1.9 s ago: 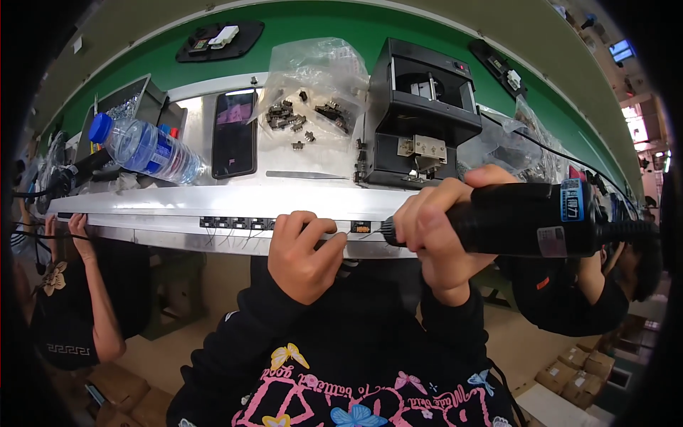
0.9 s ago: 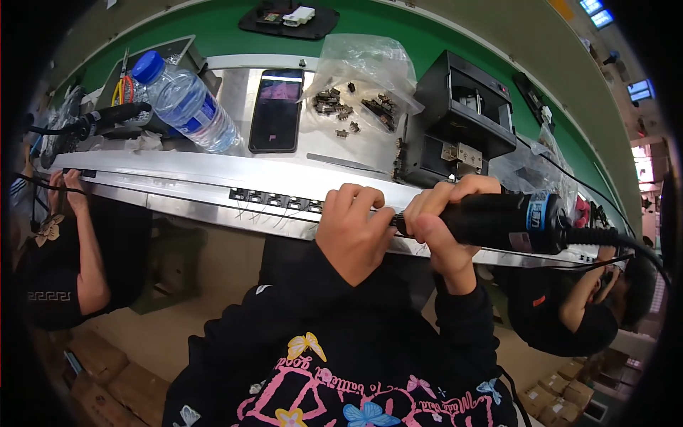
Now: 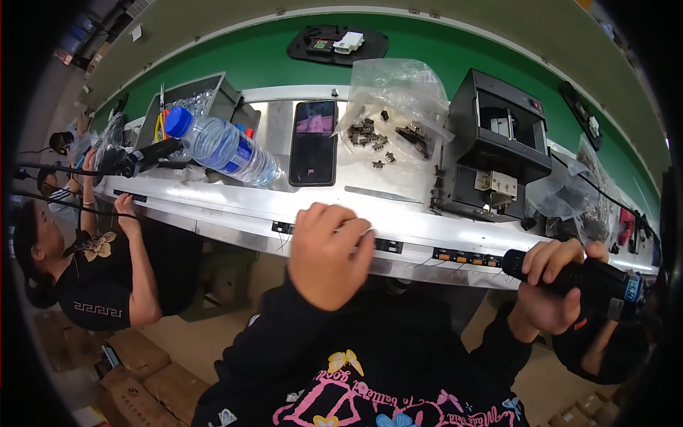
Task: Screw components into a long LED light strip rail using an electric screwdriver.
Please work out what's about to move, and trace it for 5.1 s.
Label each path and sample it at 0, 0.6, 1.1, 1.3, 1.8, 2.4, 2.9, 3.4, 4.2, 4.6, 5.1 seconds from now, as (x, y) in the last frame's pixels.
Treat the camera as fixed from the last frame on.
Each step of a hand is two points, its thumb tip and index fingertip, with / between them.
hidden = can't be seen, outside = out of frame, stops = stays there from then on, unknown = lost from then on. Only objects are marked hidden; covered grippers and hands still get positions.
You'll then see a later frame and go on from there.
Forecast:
black electric screwdriver: (571, 280) (564, 285) (567, 295) (566, 297) (554, 285) (580, 275) (594, 223) (560, 250) (496, 286) (584, 265) (588, 211)
small black wired module: (394, 247) (394, 247) (394, 247) (394, 247) (391, 244) (399, 247) (406, 249) (406, 247) (411, 247) (415, 248) (423, 250)
left hand: (368, 238)/(370, 229) (353, 174)/(349, 165) (372, 173)/(374, 167) (380, 223)/(387, 216) (375, 256)/(388, 245) (387, 261)/(395, 249) (391, 260)/(402, 248) (391, 257)/(401, 246) (393, 260)/(404, 246) (400, 260)/(411, 250) (410, 261)/(420, 250)
right hand: (576, 295)/(593, 237) (561, 297)/(578, 245) (568, 303)/(586, 254) (565, 305)/(584, 257) (555, 296)/(574, 241) (582, 266)/(605, 230) (553, 221)/(579, 184) (515, 221)/(553, 184) (434, 267)/(476, 250) (575, 251)/(615, 210) (553, 207)/(571, 164)

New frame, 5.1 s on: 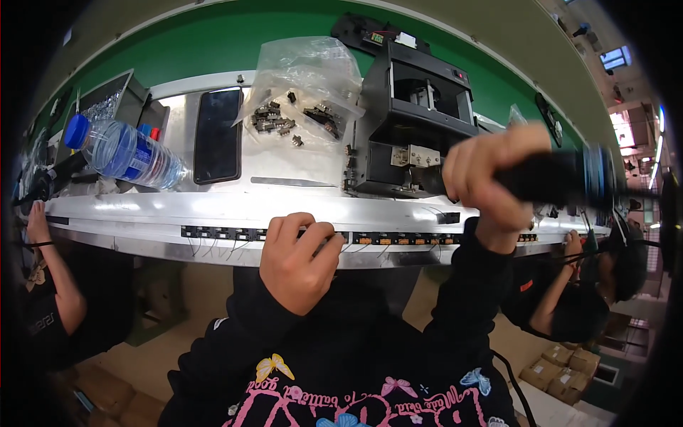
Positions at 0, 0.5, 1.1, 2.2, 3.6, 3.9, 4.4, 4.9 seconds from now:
black electric screwdriver: (528, 178) (502, 237) (440, 246) (430, 247) (439, 253) (433, 251) (411, 303) (420, 254)
left hand: (330, 251)/(338, 238) (313, 251)/(319, 240) (312, 253)/(318, 240) (328, 249)/(331, 238) (338, 246)/(343, 237) (338, 248)/(344, 238) (344, 245)/(346, 237) (348, 244)/(345, 238)
right hand: (485, 177)/(505, 129) (461, 221)/(499, 166) (365, 229)/(404, 191) (358, 228)/(395, 191) (500, 310)/(406, 222) (501, 326)/(405, 217) (394, 333)/(389, 279) (497, 308)/(395, 228)

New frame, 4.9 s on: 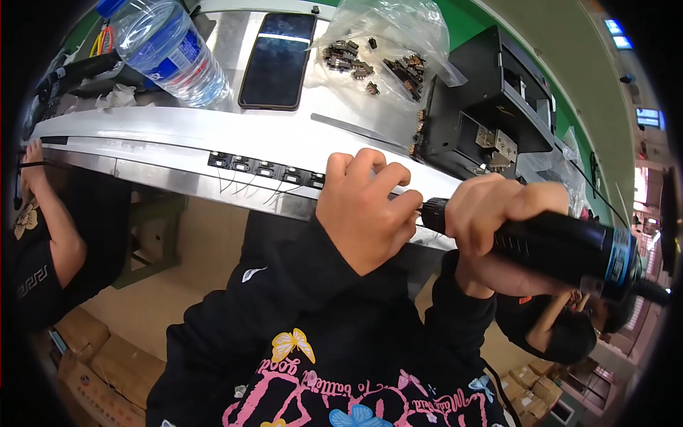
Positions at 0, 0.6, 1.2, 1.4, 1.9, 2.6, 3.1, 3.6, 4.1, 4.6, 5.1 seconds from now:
black electric screwdriver: (531, 241) (540, 174) (534, 208) (540, 224) (548, 239) (535, 244) (521, 276) (517, 287) (491, 307) (496, 307) (484, 306)
left hand: (406, 214)/(408, 207) (406, 214)/(407, 208) (403, 216)/(406, 207) (403, 222)/(410, 208) (402, 217)/(413, 202) (406, 218)/(420, 206) stops
right hand: (580, 306)/(516, 208) (614, 206)/(509, 131) (589, 236)/(516, 163) (564, 268)/(546, 166) (586, 297)/(555, 193) (560, 295)/(562, 204) (496, 318)/(529, 250) (481, 324)/(517, 271) (475, 324)/(507, 300) (478, 315)/(510, 296) (460, 326)/(502, 310)

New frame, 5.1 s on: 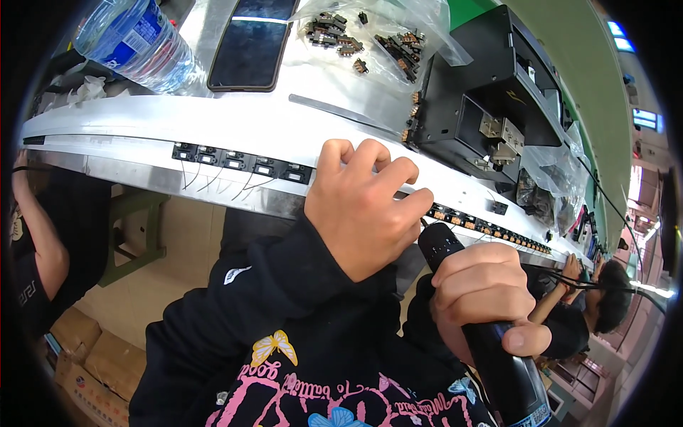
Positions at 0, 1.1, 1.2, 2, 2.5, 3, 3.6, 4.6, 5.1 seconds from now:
black electric screwdriver: (486, 326) (520, 313) (525, 306) (558, 261) (560, 258) (564, 249) (563, 273) (589, 269) (560, 312)
left hand: (402, 210)/(415, 204) (406, 214)/(419, 202) (406, 213)/(418, 202) (406, 215)/(424, 204) (404, 214)/(423, 201) (406, 219)/(425, 202) (408, 214)/(426, 201) (421, 214)/(428, 197) (341, 71)/(357, 71)
right hand: (457, 346)/(506, 333) (519, 354)/(542, 300) (521, 344)/(550, 294) (603, 319)/(587, 225) (602, 334)/(577, 200) (607, 318)/(574, 199) (600, 318)/(540, 195) (604, 333)/(630, 232) (575, 353)/(588, 288)

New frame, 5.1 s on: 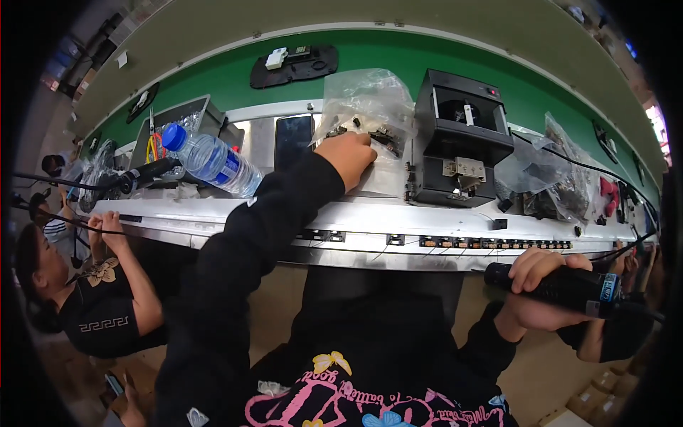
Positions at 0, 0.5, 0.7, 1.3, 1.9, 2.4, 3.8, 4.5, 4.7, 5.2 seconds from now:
black electric screwdriver: (555, 286) (539, 276) (531, 275) (544, 269) (546, 174) (537, 204) (561, 208) (549, 190) (533, 206) (482, 239)
small black wired module: (396, 239) (396, 239) (396, 239) (403, 238) (403, 240) (404, 241) (411, 240) (403, 242) stops
left hand: (359, 164)/(370, 160) (340, 244)/(348, 232) (374, 252)/(382, 241) (390, 246)/(399, 238) (380, 254)/(395, 240) (388, 251)/(398, 240) (395, 252)/(405, 242) (392, 250)/(392, 242) stops
right hand: (592, 323)/(571, 253) (580, 306)/(552, 241) (572, 303)/(542, 241) (589, 314)/(563, 220) (524, 175)/(534, 122) (507, 192)/(528, 142) (560, 201)/(588, 156) (502, 164)/(531, 132) (484, 190)/(512, 155) (433, 229)/(460, 193)

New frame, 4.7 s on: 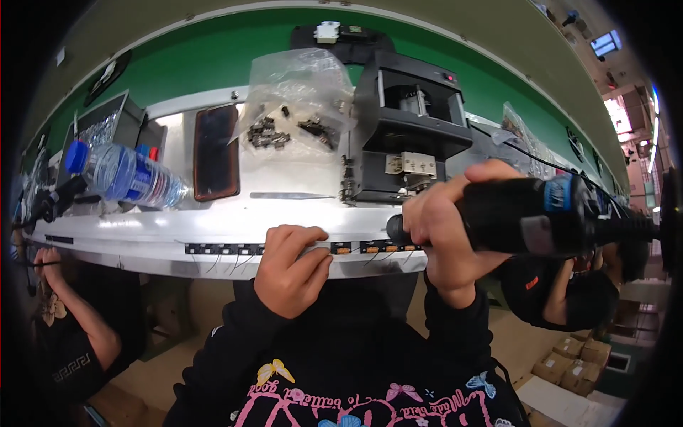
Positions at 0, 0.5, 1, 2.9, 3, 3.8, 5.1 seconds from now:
black electric screwdriver: (499, 218) (437, 263) (423, 271) (507, 266) (508, 267) (497, 277) (505, 196)
small black wired module: hidden hidden hidden (271, 247) (271, 247) (272, 245) (331, 248)
left hand: (324, 259)/(326, 253) (325, 261)/(326, 254) (327, 263)/(328, 254) (269, 152)/(273, 152) (270, 149)/(274, 149) (267, 262)/(269, 253) (319, 260)/(327, 249)
right hand: (436, 197)/(475, 157) (373, 247)/(408, 208) (367, 256)/(405, 211) (501, 259)/(528, 222) (501, 260)/(528, 224) (489, 272)/(516, 233) (474, 183)/(513, 131)

